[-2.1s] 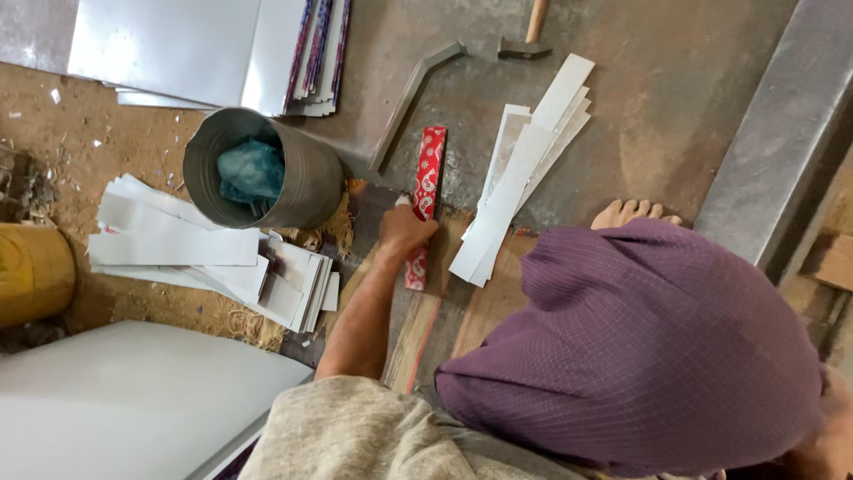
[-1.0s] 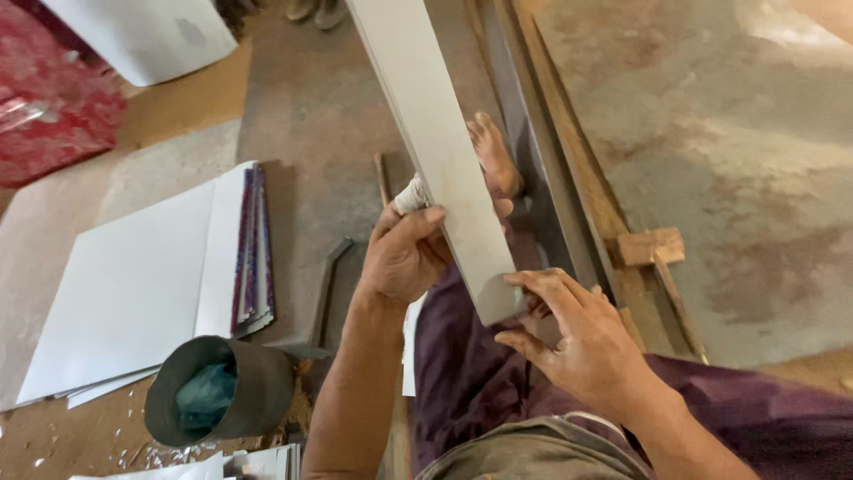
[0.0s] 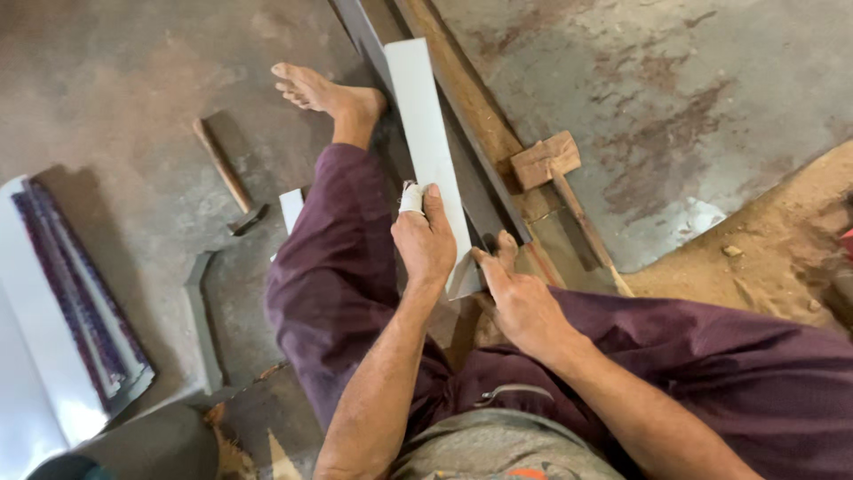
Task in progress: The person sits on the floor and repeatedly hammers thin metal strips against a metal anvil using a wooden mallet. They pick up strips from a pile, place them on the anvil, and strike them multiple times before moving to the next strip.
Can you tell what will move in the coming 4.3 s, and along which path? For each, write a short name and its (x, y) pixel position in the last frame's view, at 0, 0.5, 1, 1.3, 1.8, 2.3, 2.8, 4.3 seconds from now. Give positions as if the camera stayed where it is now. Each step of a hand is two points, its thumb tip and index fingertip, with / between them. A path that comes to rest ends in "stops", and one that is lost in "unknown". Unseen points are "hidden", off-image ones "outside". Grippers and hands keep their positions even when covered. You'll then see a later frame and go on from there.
red patterned metal strip with white back: (435, 167) (408, 146) (413, 118) (411, 119) (410, 114) (415, 122) (436, 165) (450, 179)
wooden mallet: (553, 175) (561, 183) (555, 176) (610, 161) (637, 160) (535, 176) (518, 179) (485, 42)
left hand: (431, 188)/(432, 193) (411, 146)/(415, 161) (412, 129)/(418, 134) (412, 129)/(419, 131) (414, 129)/(420, 138) (419, 131)/(422, 143) (443, 178)/(445, 184) (399, 98)/(409, 114)
right hand: (484, 297)/(478, 253) (585, 234)/(600, 226) (567, 236)/(583, 243) (583, 235)/(580, 249) (600, 218)/(561, 239) (556, 230)/(569, 254) (544, 227)/(567, 243) (486, 114)/(502, 122)

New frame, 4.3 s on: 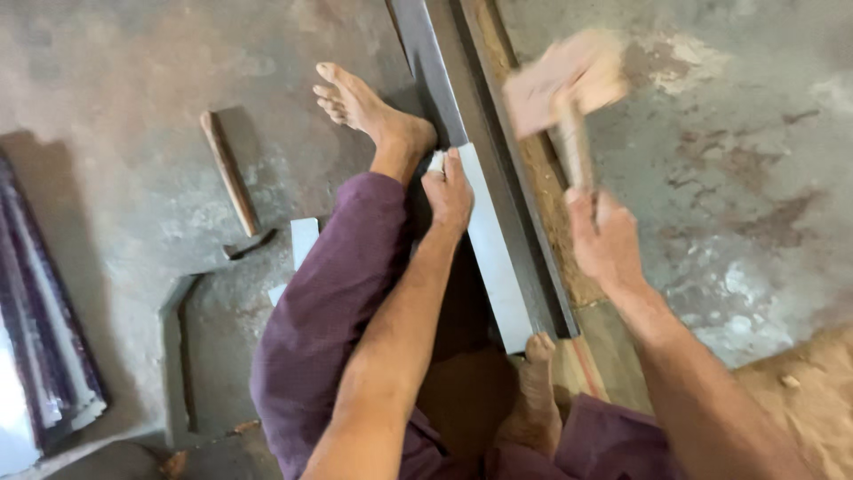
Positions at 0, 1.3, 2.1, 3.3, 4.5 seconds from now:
red patterned metal strip with white back: (493, 248) (487, 247) (485, 252) (484, 252) (469, 201)
wooden mallet: (568, 107) (652, 283) (556, 204) (554, 169) (785, 261)
left hand: (453, 146)/(459, 165) (451, 151)/(461, 159) (452, 150)/(456, 163) (457, 160)/(458, 176) (478, 226)/(480, 233)
right hand: (563, 200)/(572, 205) (625, 387)/(628, 393) (587, 283)/(590, 296) (558, 256)/(565, 272) (699, 322)/(663, 329)

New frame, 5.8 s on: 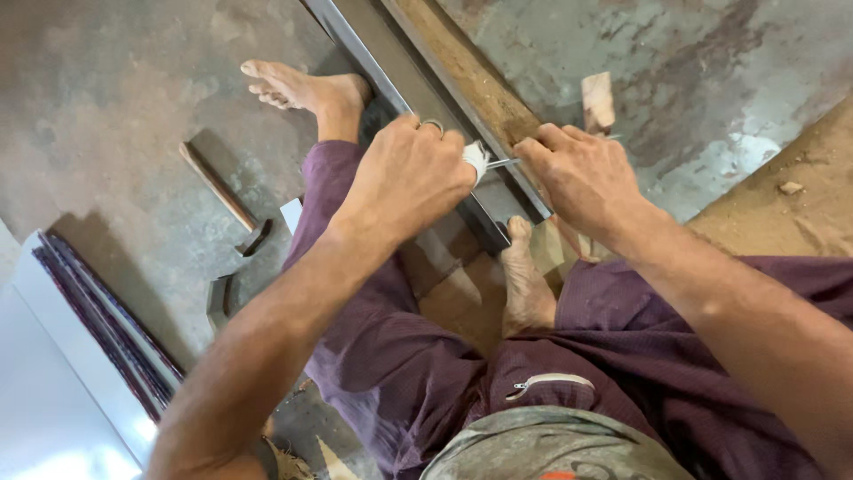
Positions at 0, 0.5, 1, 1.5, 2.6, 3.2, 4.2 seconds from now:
red patterned metal strip with white back: (490, 164) (464, 131) (382, 153) (400, 117) (404, 116) (420, 135) (444, 163)
wooden mallet: (598, 109) (598, 109) (598, 109) (537, 135) (521, 134) (512, 152) (506, 29)
left hand: (451, 170)/(435, 172) (460, 209)/(453, 176) (431, 195)/(431, 193) (439, 171)/(441, 161) (438, 171)/(440, 162) (456, 192)/(458, 185) (404, 104)/(402, 104)
right hand: (539, 164)/(524, 145) (471, 182)/(472, 175) (561, 171)/(574, 167) (554, 203)/(573, 192) (556, 215)/(570, 206) (557, 199)/(579, 204) (535, 132)/(540, 134)

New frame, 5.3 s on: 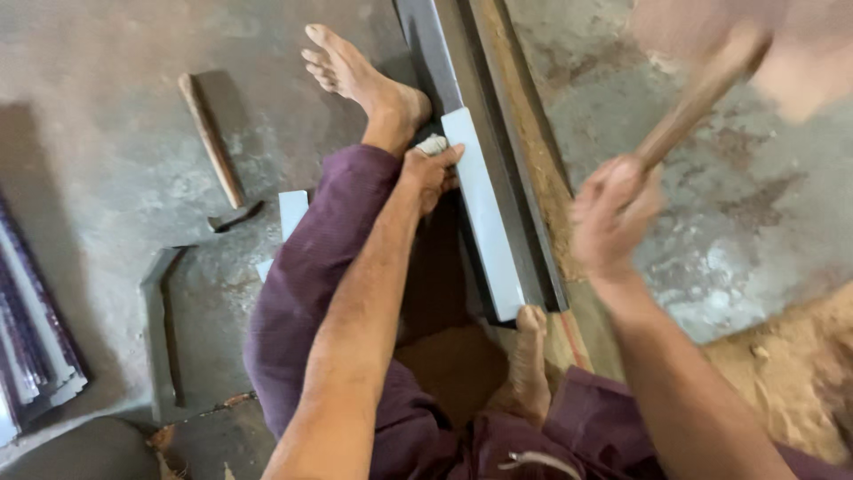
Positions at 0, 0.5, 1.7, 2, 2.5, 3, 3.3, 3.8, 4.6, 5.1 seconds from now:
red patterned metal strip with white back: (485, 215) (479, 211) (478, 209) (479, 210) (482, 213) (477, 209) (458, 171) (450, 175) (454, 202) (462, 223)
wooden mallet: (740, 56) (580, 141) (543, 197) (545, 146) (641, 81) (540, 197) (828, 245) (580, 265) (717, 247) (599, 209)
left hand: (468, 142)/(465, 142) (461, 146)/(461, 144) (463, 146)/(463, 146) (464, 146)/(462, 148) (463, 147)/(460, 150) (473, 177)/(473, 195) (459, 138)/(456, 152) (454, 144)/(447, 158) (452, 172)/(449, 194) (461, 191)/(455, 204)
right hand: (609, 161)/(594, 183) (583, 235)/(579, 253) (599, 275)/(595, 287) (572, 230)/(572, 237) (596, 159)/(580, 171) (558, 265)/(564, 284) (723, 298)/(675, 308) (590, 315)/(581, 345) (637, 292)/(612, 314) (580, 267)/(566, 295)

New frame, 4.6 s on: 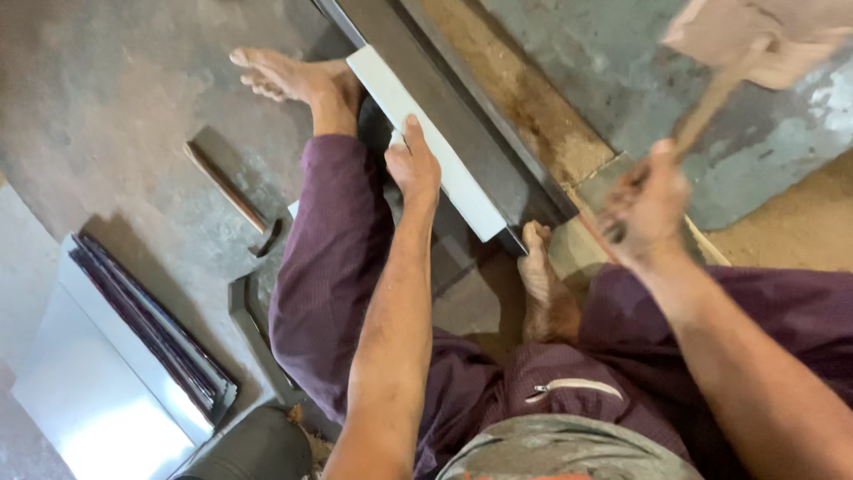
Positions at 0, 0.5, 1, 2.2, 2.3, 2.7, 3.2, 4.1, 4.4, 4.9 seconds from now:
red patterned metal strip with white back: (429, 144) (442, 161) (459, 183) (430, 114) (431, 115) (436, 127) (455, 136) (459, 144) (463, 146) (466, 150)
wooden mallet: (753, 53) (584, 77) outside (686, 70) (732, 111) (661, 132) (586, 142) outside outside (515, 153)
left hand: (409, 116)/(425, 136) (422, 132)/(431, 145) (439, 156)/(451, 170) (427, 112)/(424, 102) (427, 113)/(425, 104) (436, 124)/(434, 116) (456, 136)/(455, 132) (447, 127)/(444, 124) (393, 51)/(387, 72) (399, 56)/(387, 77)
right hand: (663, 156)/(638, 194) (585, 154)/(580, 191) (561, 86)/(546, 136) (662, 217)/(672, 222) (612, 242)/(632, 234) (672, 273)/(682, 272) (627, 275)/(641, 276) (476, 92)/(502, 87) (540, 105)/(549, 94) (562, 236)/(588, 222)

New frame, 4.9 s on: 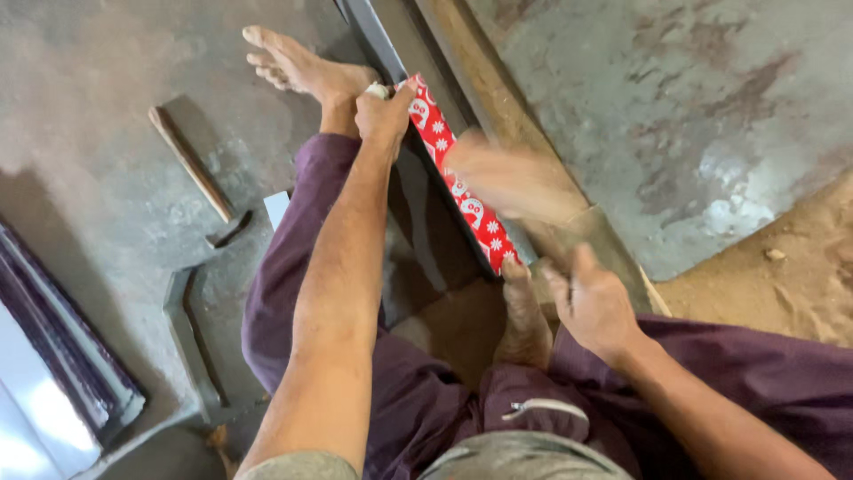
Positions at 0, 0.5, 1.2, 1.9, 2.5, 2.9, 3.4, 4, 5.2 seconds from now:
red patterned metal strip with white back: (460, 180) (454, 171) (267, 232) (386, 251) (386, 249) (382, 247) (379, 252) (408, 216) (432, 193)
wooden mallet: (520, 189) (617, 174) (683, 155) (572, 166) (722, 209) (665, 160) (577, 156) (603, 124) (552, 145)
left hand: (418, 81)/(398, 97) (420, 94)/(429, 95) (409, 188)/(388, 164) (450, 213)/(447, 188) (447, 213)/(445, 193) (446, 214)/(443, 193) (448, 216)/(444, 198) (434, 208)/(423, 194) (450, 189)/(444, 177)
right hand: (552, 270)/(574, 261) (612, 276)/(622, 286) (663, 247)/(654, 272) (590, 260)/(602, 261) (586, 259)/(594, 260) (582, 237)/(569, 255) (575, 214)/(566, 244) (603, 210)/(599, 228) (561, 233)/(572, 226)

